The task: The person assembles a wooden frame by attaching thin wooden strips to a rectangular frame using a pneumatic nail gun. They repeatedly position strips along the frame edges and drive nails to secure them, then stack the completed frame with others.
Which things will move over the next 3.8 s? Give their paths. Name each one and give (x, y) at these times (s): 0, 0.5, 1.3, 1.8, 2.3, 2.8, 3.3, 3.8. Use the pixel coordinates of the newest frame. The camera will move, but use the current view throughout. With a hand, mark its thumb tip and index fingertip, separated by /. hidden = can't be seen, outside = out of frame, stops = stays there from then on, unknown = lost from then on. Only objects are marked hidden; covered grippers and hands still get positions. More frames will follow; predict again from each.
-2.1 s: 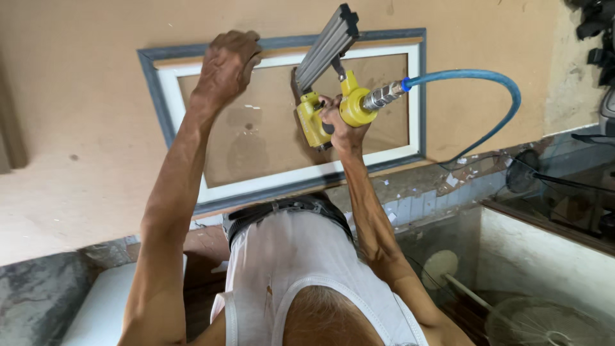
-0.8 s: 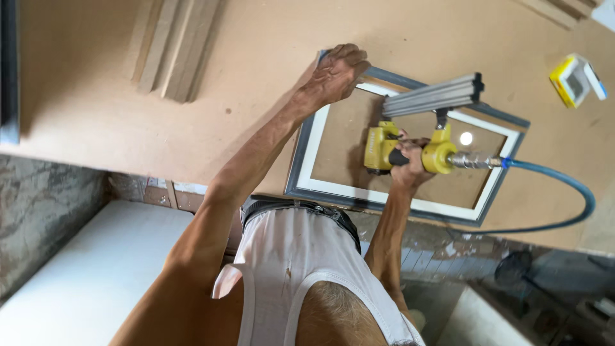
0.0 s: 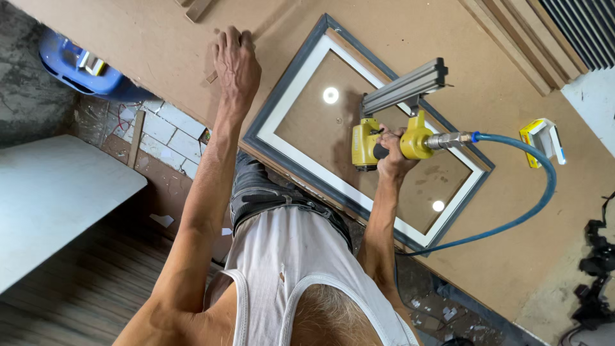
yellow pneumatic nail gun: (389, 125) (378, 112) (367, 57) (366, 62) (339, 104) (329, 107) (335, 113) (431, 198)
short wooden strip: (245, 40) (290, 76) (293, 86) (298, 86) (292, 97) (285, 103) (289, 93) (295, 80)
left hand: (243, 44)/(244, 33) (283, 88)/(286, 75) (292, 86)/(292, 80) (293, 89)/(293, 83) (283, 110)/(280, 98) (279, 114)/(275, 105) (276, 111)/(275, 106) (347, 125)/(342, 112)
right hand: (390, 138)/(401, 130) (375, 128)/(382, 122) (373, 79)/(379, 82) (374, 79)/(379, 78) (352, 120)/(354, 121) (340, 123)/(343, 125) (346, 134)/(351, 134) (422, 205)/(428, 207)

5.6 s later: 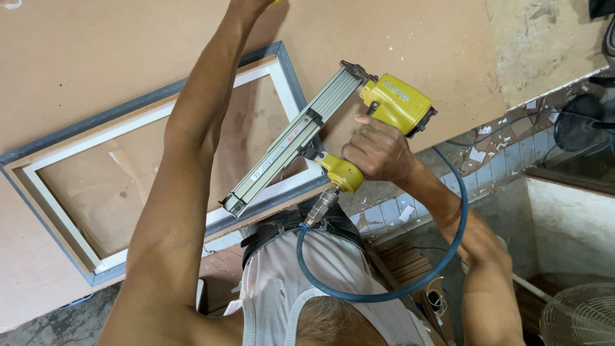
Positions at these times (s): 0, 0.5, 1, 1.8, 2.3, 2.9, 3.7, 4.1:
yellow pneumatic nail gun: (354, 130) (346, 144) (340, 143) (316, 153) (316, 154) (317, 148) (307, 133) (274, 126)
strip of metal nails: hidden hidden (303, 35) (286, 117) (285, 128) hidden hidden hidden
right hand: (346, 150)/(354, 152) (334, 166)/(345, 167) (333, 165)/(342, 166) (308, 175)/(317, 173) (307, 181)/(316, 173) (314, 169)/(323, 168) (314, 156)/(315, 128) (297, 147)/(293, 136)

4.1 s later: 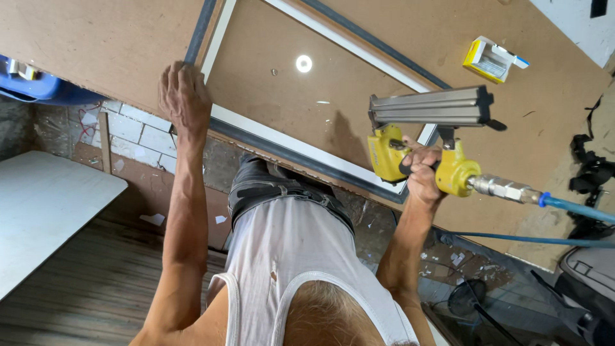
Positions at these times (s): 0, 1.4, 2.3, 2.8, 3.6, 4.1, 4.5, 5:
yellow pneumatic nail gun: (419, 142) (262, 44) (431, 140) (459, 201) (460, 205) (465, 214) (464, 213) (458, 213)
grey and white rectangular frame: (307, 82) (307, 82) (304, 79) outside (320, 113) (334, 98) stops
short wooden strip: (211, 34) (203, 47) (223, 19) (315, 92) (417, 173) (425, 165) stops
left hand: (199, 76)/(193, 71) (214, 53)/(208, 53) (215, 47)/(204, 20) outside (427, 149)/(437, 152) unknown
right hand: (418, 168)/(428, 160) (277, 61)/(278, 59) (429, 163)/(436, 156) (454, 210)/(468, 209) (455, 215)/(463, 215) (461, 224)/(466, 226) (461, 225)/(469, 226) (455, 220)/(461, 221)

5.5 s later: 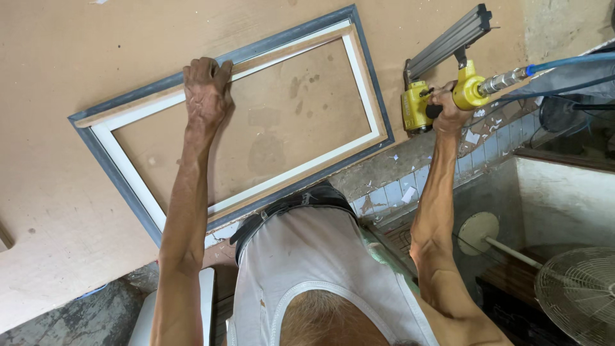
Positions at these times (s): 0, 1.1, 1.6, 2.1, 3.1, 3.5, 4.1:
yellow pneumatic nail gun: (442, 85) (393, 73) (360, 67) (362, 72) (305, 91) (238, 114) (219, 125)
long thin wooden strip: (216, 75) (216, 75) (201, 83) (212, 83) (202, 81) (189, 79) (193, 81)
left hand: (227, 77)/(229, 65) (269, 59)/(269, 52) (271, 59)/(271, 56) (273, 62)/(273, 59) (237, 70)/(238, 71) (166, 96)/(164, 88) (170, 99)/(169, 94)
right hand: (443, 92)/(448, 88) (397, 91)/(405, 83) (366, 79)/(370, 78) (366, 87)/(372, 85) (310, 110)/(313, 99) (244, 131)/(246, 122) (228, 139)/(230, 129)

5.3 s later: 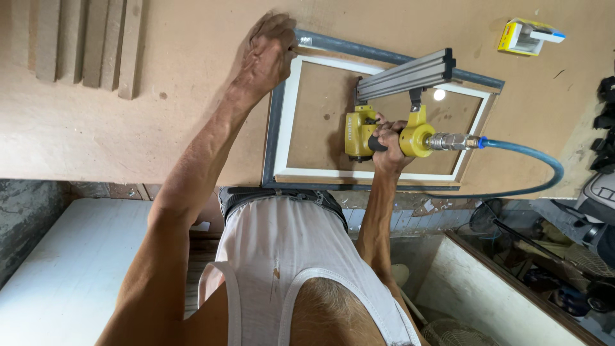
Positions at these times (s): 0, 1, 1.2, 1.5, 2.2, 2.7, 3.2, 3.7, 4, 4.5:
yellow pneumatic nail gun: (389, 117) (385, 108) (381, 102) (383, 99) (368, 95) (374, 94) (343, 58) (345, 58) (339, 83) (321, 126)
short wooden strip: (132, 46) (127, 39) (110, 38) (134, 61) (279, 126) (280, 122) (280, 127) (280, 121) (279, 127) (273, 159)
left hand: (291, 50)/(293, 40) (151, 12)/outside (131, 18)/outside (147, 41)/(136, 26) (266, 116)/(262, 104) (267, 109)/(263, 94) (272, 106)/(265, 98) (271, 104)/(265, 95) (272, 110)/(263, 96) (276, 134)/(262, 133)
right hand: (387, 133)/(399, 124) (387, 121)/(397, 114) (386, 115)/(395, 107) (383, 107)/(392, 99) (367, 105)/(372, 107) (380, 107)/(383, 99) (357, 72)/(364, 68) (359, 68)/(363, 64) (358, 95)/(360, 90) (339, 132)/(342, 130)

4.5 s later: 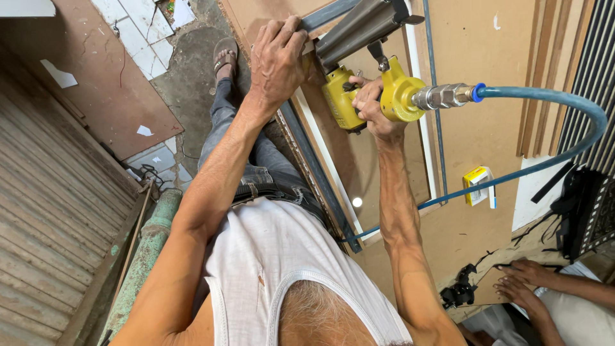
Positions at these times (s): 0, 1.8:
yellow pneumatic nail gun: (365, 77) (399, 270)
grey and white rectangular frame: (351, 115) (414, 136)
short wooden strip: (309, 44) (372, 1)
left hand: (305, 53)/(302, 33) (348, 38)/(359, 4)
right hand: (364, 103)/(369, 103) (341, 244)/(321, 226)

